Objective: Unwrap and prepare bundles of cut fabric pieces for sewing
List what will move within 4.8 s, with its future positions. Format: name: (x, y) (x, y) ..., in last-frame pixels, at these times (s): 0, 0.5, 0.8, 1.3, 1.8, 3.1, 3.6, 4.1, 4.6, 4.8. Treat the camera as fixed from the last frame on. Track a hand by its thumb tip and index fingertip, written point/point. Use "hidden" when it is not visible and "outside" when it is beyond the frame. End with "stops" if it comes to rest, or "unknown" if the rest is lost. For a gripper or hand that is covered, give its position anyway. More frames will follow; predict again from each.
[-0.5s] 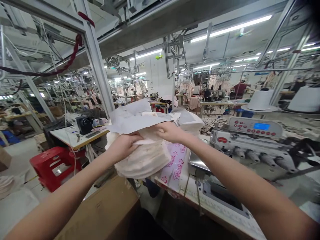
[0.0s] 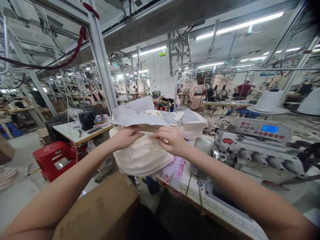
left hand: (143, 134)/(145, 134) (143, 134)/(145, 134) (145, 138)/(146, 132) (142, 138)/(144, 131) (143, 143)/(144, 129) (141, 136)/(141, 127) (143, 141)/(145, 128) (141, 135)/(140, 124) (142, 138)/(141, 126) (140, 146)/(143, 141)
right hand: (157, 139)/(151, 141) (150, 139)/(148, 141) (150, 138)/(148, 140) (147, 145)/(144, 144) (148, 138)/(146, 139) (150, 144)/(148, 145) (149, 138)/(148, 140) (148, 149)/(149, 150) (148, 143)/(148, 147) (147, 142)/(149, 145)

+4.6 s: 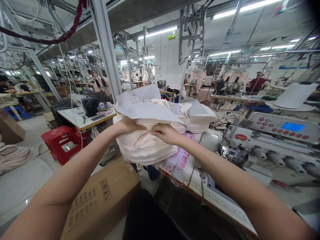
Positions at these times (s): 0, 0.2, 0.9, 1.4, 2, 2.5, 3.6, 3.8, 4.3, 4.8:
left hand: (148, 128)/(146, 115) (146, 136)/(149, 131) (143, 133)/(144, 131) (138, 132)/(144, 135) (143, 131)/(143, 129) (147, 139)/(147, 136) (147, 135)/(145, 130) (145, 130)/(143, 126) (153, 149)/(158, 145) (153, 144)/(153, 146)
right hand: (153, 134)/(153, 137) (152, 132)/(154, 135) (156, 136)/(151, 135) (152, 139)/(152, 140) (152, 144)/(150, 143) (151, 137)/(152, 139) (152, 135)/(152, 136) (150, 145)/(148, 144) (149, 129)/(149, 131) (149, 127)/(149, 129)

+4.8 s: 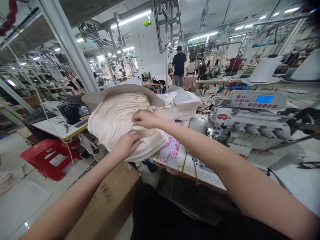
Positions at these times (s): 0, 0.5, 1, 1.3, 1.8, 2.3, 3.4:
left hand: (142, 140)/(142, 142) (134, 130)/(133, 133) (131, 129)/(132, 130) (142, 145)/(146, 139) (145, 145)/(145, 142) (140, 141)/(141, 142) (141, 141)/(139, 140)
right hand: (135, 124)/(136, 126) (144, 133)/(142, 134) (146, 140)/(146, 142) (140, 129)/(142, 131) (139, 127)/(141, 129) (142, 130)/(142, 131) (146, 138)/(146, 139)

